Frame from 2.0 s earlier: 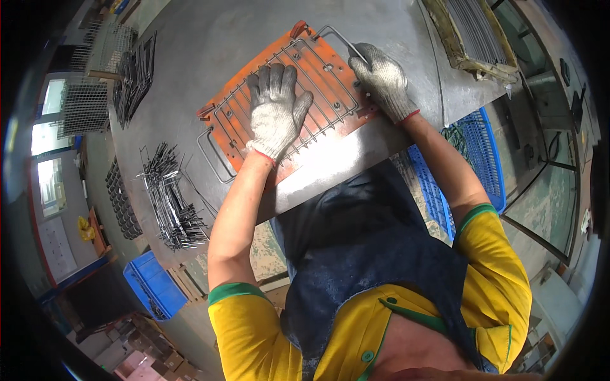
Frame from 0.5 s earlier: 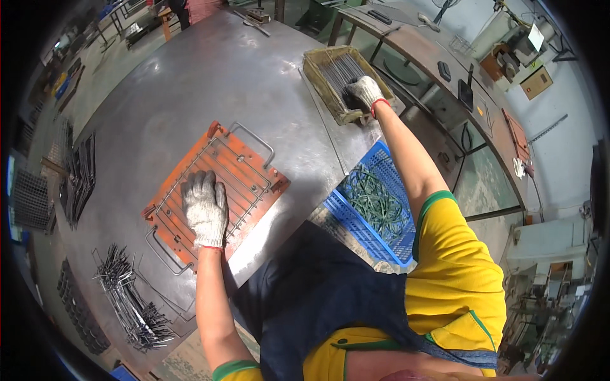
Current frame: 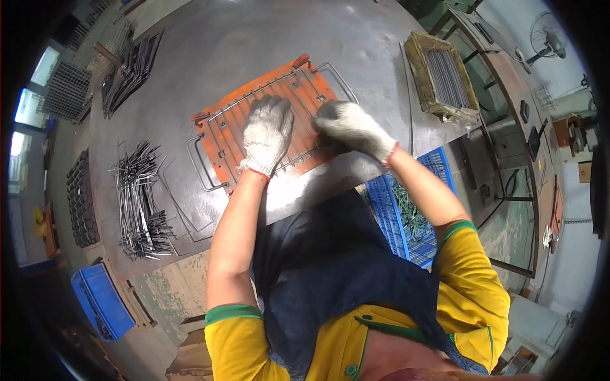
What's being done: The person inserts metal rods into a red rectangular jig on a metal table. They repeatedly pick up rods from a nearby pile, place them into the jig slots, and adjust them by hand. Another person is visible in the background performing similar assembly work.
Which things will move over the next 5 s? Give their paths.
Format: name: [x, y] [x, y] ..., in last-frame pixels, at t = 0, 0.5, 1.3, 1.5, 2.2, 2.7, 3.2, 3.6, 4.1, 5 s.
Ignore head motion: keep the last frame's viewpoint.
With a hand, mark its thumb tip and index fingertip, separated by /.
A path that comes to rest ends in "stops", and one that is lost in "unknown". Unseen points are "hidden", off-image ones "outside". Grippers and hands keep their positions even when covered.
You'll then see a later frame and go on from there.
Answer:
thin wire with bent ends: hidden hidden hidden [168, 191] [263, 135] [311, 100] [312, 103] [314, 106] hidden hidden
thin wire with bent ends: hidden hidden hidden hidden hidden [183, 197] [183, 197] [183, 197] [173, 191] [216, 221]
left hand: [288, 110]/[285, 102] [293, 108]/[288, 95] [195, 152]/[186, 143] [176, 189]/[168, 193] [247, 112]/[255, 113] [318, 101]/[306, 101] [328, 112]/[313, 92] [329, 112]/[316, 95] [182, 185]/[168, 179] [234, 229]/[244, 215]
right hand: [324, 119]/[324, 121] [304, 129]/[300, 120] [346, 89]/[345, 92] [346, 87]/[345, 87] [325, 148]/[319, 130] [338, 133]/[336, 131] [342, 143]/[344, 128] [349, 129]/[347, 112] [351, 129]/[351, 113] [271, 240]/[259, 204]

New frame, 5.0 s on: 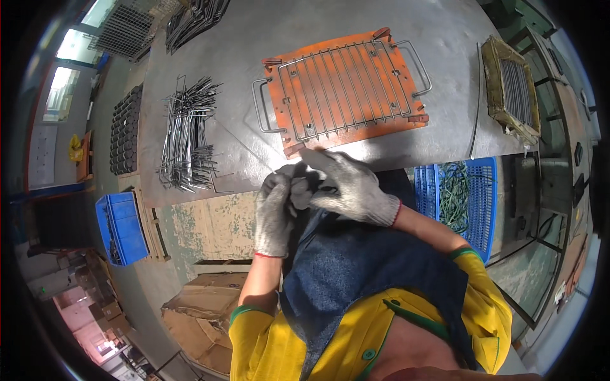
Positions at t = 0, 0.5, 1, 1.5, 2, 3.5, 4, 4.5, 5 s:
orange-red jig with wire rack: [343, 89] [343, 89] [343, 89] [343, 89] [343, 89] [395, 44] [427, 14] stops
thin wire with bent ends: [265, 164] [276, 99] [291, 90] [286, 102] [286, 101] hidden hidden hidden hidden
left hand: [281, 177]/[294, 166] [295, 109]/[304, 113] [310, 99]/[300, 85] [304, 108]/[298, 88] [301, 101]/[298, 89] [373, 81]/[381, 88] [333, 118]/[331, 106] [313, 120]/[310, 110] [313, 95]/[309, 84]
right hand: [316, 197]/[312, 158] [326, 141]/[314, 121] [312, 145]/[306, 136] [298, 155]/[303, 143] [316, 138]/[313, 128] [415, 138]/[417, 126] [422, 114]/[422, 114] [413, 88]/[416, 88] [412, 88]/[416, 88]

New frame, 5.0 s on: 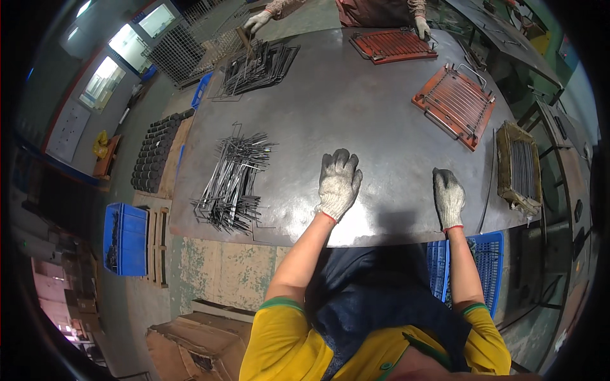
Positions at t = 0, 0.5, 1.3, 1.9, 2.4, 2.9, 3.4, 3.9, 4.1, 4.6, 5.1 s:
orange-red jig with wire rack: [393, 45] [393, 45] [393, 45] [393, 45] [393, 45] [393, 45] [393, 45] [393, 45] [393, 45] [353, 88] [365, 122]
left hand: [357, 172]/[356, 161] [358, 169]/[356, 159] [357, 169]/[356, 158] [358, 169]/[357, 158] [357, 168]/[356, 160] [357, 170]/[355, 162] [357, 168]/[356, 158] [351, 145]/[343, 135] [346, 134]/[333, 125] [333, 115]/[324, 121] [318, 156]/[320, 150]
right hand: [437, 173]/[440, 173] [438, 174]/[440, 174] [438, 174]/[440, 174] [439, 174]/[441, 174] [437, 175]/[439, 174] [432, 181]/[432, 173] [431, 179]/[433, 174] [433, 180]/[433, 172] [435, 182]/[433, 173] [430, 185]/[431, 175] [511, 159]/[514, 162]

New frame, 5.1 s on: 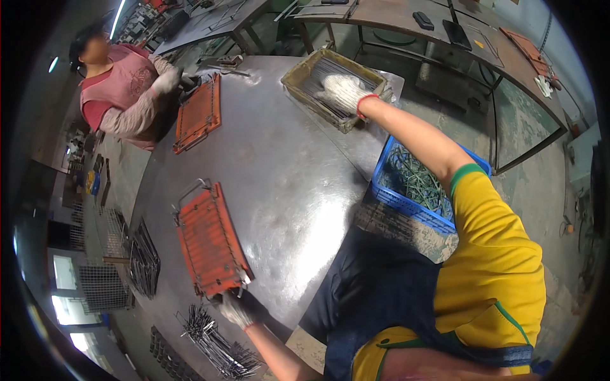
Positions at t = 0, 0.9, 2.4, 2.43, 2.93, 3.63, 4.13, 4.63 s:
orange-red jig with wire rack: [212, 238] [254, 242] stops
bundle of straight metal rods: hidden [333, 86] [266, 233] [263, 240] [275, 268] [266, 260] [255, 222] [261, 225]
left hand: [224, 287]/[221, 282] [238, 303]/[220, 298] [246, 284]/[222, 282] [256, 279]/[234, 273] [284, 269]/[279, 257] [272, 254]/[279, 245] [248, 217]/[258, 212] [254, 214]/[245, 209]
right hand: [319, 96]/[326, 90] [325, 96]/[324, 94] [293, 232]/[289, 230] [291, 246]/[287, 244] [296, 272]/[284, 267] [297, 265]/[298, 263] [271, 238]/[270, 244] [270, 238]/[275, 240]

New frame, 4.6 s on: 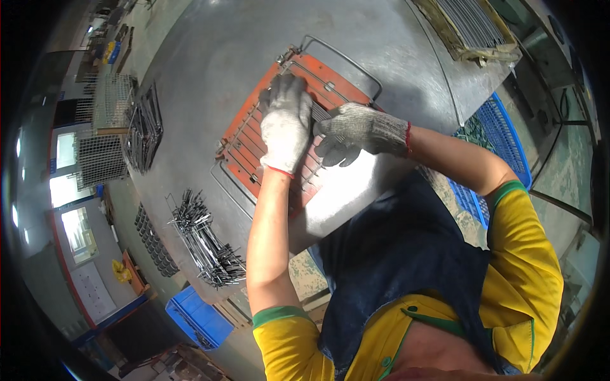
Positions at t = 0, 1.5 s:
bundle of straight metal rods: [315, 111] [300, 129]
left hand: [309, 95]/[298, 86] [289, 149]/[270, 128]
right hand: [322, 133]/[324, 137] [363, 78]/[352, 63]

